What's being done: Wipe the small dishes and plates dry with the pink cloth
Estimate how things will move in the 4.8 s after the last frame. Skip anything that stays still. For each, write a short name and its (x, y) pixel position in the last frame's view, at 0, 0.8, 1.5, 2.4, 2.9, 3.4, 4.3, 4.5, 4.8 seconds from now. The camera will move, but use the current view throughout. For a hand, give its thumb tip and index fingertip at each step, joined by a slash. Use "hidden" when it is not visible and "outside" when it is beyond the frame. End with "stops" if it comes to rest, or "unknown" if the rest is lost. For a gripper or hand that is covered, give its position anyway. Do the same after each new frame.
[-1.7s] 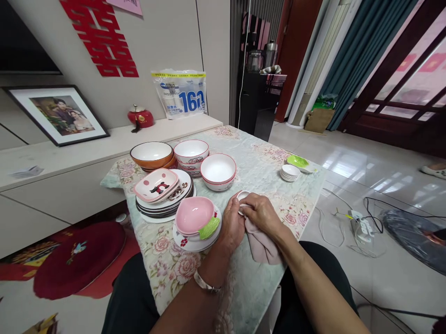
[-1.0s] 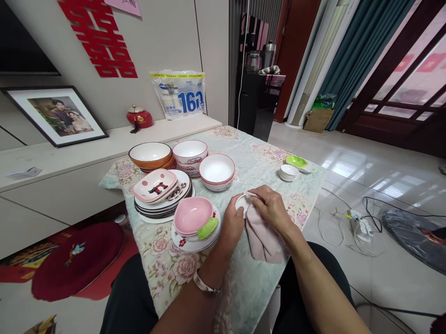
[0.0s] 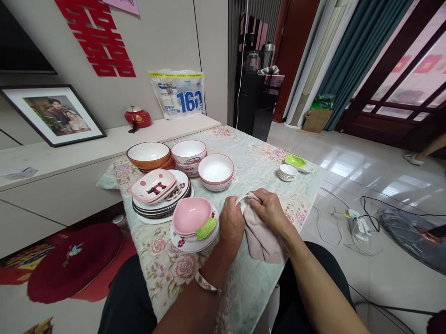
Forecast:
left hand: (236, 204)/(241, 201) (235, 203)/(240, 202) (235, 202)/(240, 201) (233, 201)/(235, 199) (239, 204)/(236, 193) (236, 195)/(242, 189) (239, 201)/(238, 190) (241, 207)/(243, 193) (239, 207)/(241, 193)
right hand: (249, 199)/(249, 205) (247, 199)/(250, 207) (246, 200)/(247, 207) (242, 204)/(246, 212) (252, 196)/(248, 193) (241, 205)/(237, 207) (257, 201)/(254, 203) (258, 194)/(252, 194) (248, 202)/(245, 204)

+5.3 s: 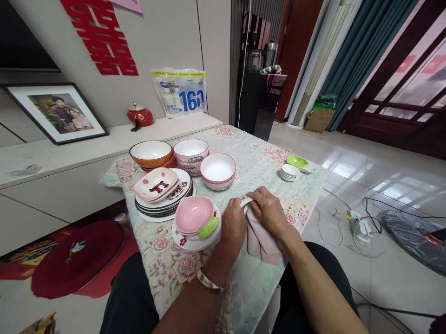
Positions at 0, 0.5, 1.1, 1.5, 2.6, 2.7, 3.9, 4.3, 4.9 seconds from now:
small white dish: (246, 203) (248, 204) (240, 197) (246, 201) (292, 167) stops
pink peach-shaped dish with green leaf: (195, 214) (195, 214) (195, 214) (195, 214) (195, 214) (195, 214) (193, 215) (195, 214) (239, 186)
left hand: (240, 206)/(246, 206) (241, 207)/(247, 207) (236, 197)/(236, 197) (247, 200)/(246, 201) (253, 207)/(252, 204) (253, 207)/(252, 204) unknown
right hand: (253, 200)/(244, 198) (256, 200)/(247, 196) (243, 204)/(245, 213) (253, 193)/(253, 201) (302, 167)/(298, 171) (301, 169)/(297, 172) (204, 203)/(210, 205) (209, 200)/(209, 202) (250, 180)/(250, 184)

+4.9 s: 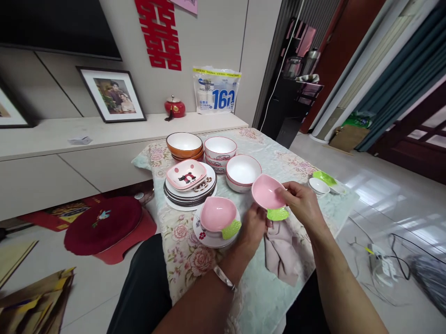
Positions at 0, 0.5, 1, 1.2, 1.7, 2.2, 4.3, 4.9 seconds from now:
pink cloth: (282, 250) (282, 250) (292, 239) (298, 216) (264, 205) (268, 209) (278, 227) (285, 229)
pink peach-shaped dish with green leaf: (269, 194) (270, 206) (271, 207) (271, 207) (273, 210) hidden (265, 211) (271, 219)
left hand: (266, 201)/(269, 203) (273, 214)/(266, 194) unknown
right hand: (279, 190)/(277, 193) (283, 203)/(281, 210) (294, 219)/(291, 219) (298, 205)/(296, 198) (269, 208)/(265, 205) (276, 212)/(273, 213) (274, 202)/(270, 195) (285, 195)/(277, 202)

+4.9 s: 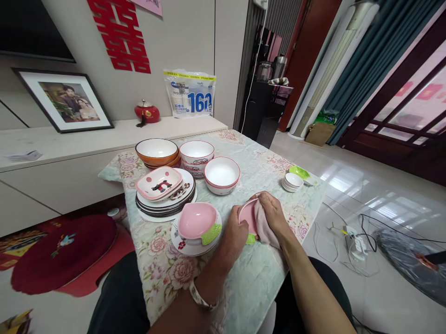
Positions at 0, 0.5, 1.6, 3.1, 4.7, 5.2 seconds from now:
pink cloth: (264, 225) (260, 231) (258, 231) (255, 235) (248, 239) (261, 240)
pink peach-shaped dish with green leaf: (249, 217) (246, 213) (245, 213) (242, 213) (243, 209) (249, 221)
left hand: (245, 224)/(247, 209) (240, 219)/(241, 206) (242, 208)/(244, 207) (243, 213)/(238, 204) (248, 211)/(244, 208) (249, 214)/(249, 211)
right hand: (261, 193)/(254, 200) (252, 203)/(255, 210) (252, 203)/(254, 209) (256, 199)/(257, 195) (251, 209)/(252, 199) (258, 211)/(248, 204)

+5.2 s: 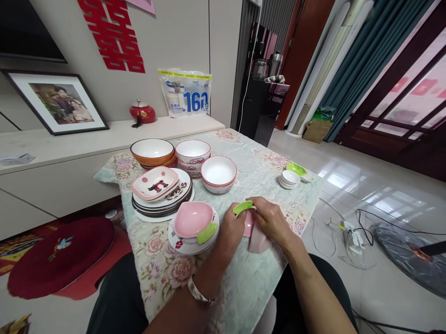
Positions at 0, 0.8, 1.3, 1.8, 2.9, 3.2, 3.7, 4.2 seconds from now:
pink cloth: (258, 237) (261, 210) (247, 220) (248, 212) (254, 208) (254, 215) (265, 210) (257, 212)
pink peach-shaped dish with green leaf: (246, 219) (243, 207) (243, 209) (245, 211) (248, 218) (243, 212) (254, 207) (246, 211)
left hand: (246, 212)/(246, 209) (238, 202)/(238, 199) (241, 200)/(247, 195) (236, 200)/(244, 194) (243, 213)/(245, 203) (238, 210)/(240, 200) (250, 212)/(249, 197) (242, 215)/(245, 203)
right hand: (255, 209)/(245, 202) (269, 192)/(272, 176) (247, 204)/(245, 199) (253, 213)/(249, 217) (254, 203)/(247, 197) (254, 202)/(254, 205) (267, 201)/(264, 198) (259, 203)/(253, 197)

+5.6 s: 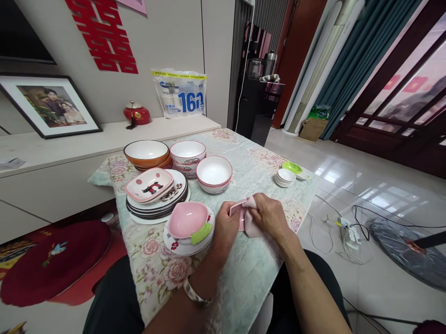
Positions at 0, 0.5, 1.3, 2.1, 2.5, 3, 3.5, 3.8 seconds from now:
pink cloth: (251, 217) (248, 217) (243, 202) (230, 205) (231, 199) (242, 200) (254, 219) (252, 212)
pink peach-shaped dish with green leaf: (240, 214) (234, 213) (242, 212) (233, 204) (233, 203) (234, 205) (244, 219) (240, 211)
left hand: (238, 209)/(240, 206) (234, 207)/(234, 203) (237, 199)/(240, 193) (222, 193)/(234, 189) (220, 192)/(233, 188) (243, 206)/(242, 196) (246, 206)/(247, 205) (239, 200)/(243, 194)
right hand: (252, 205)/(252, 207) (248, 203)/(249, 206) (246, 203)/(249, 201) (233, 205)/(228, 205) (233, 197)/(235, 196) (246, 196)/(245, 198) (243, 204)/(232, 197) (246, 192)/(246, 195)

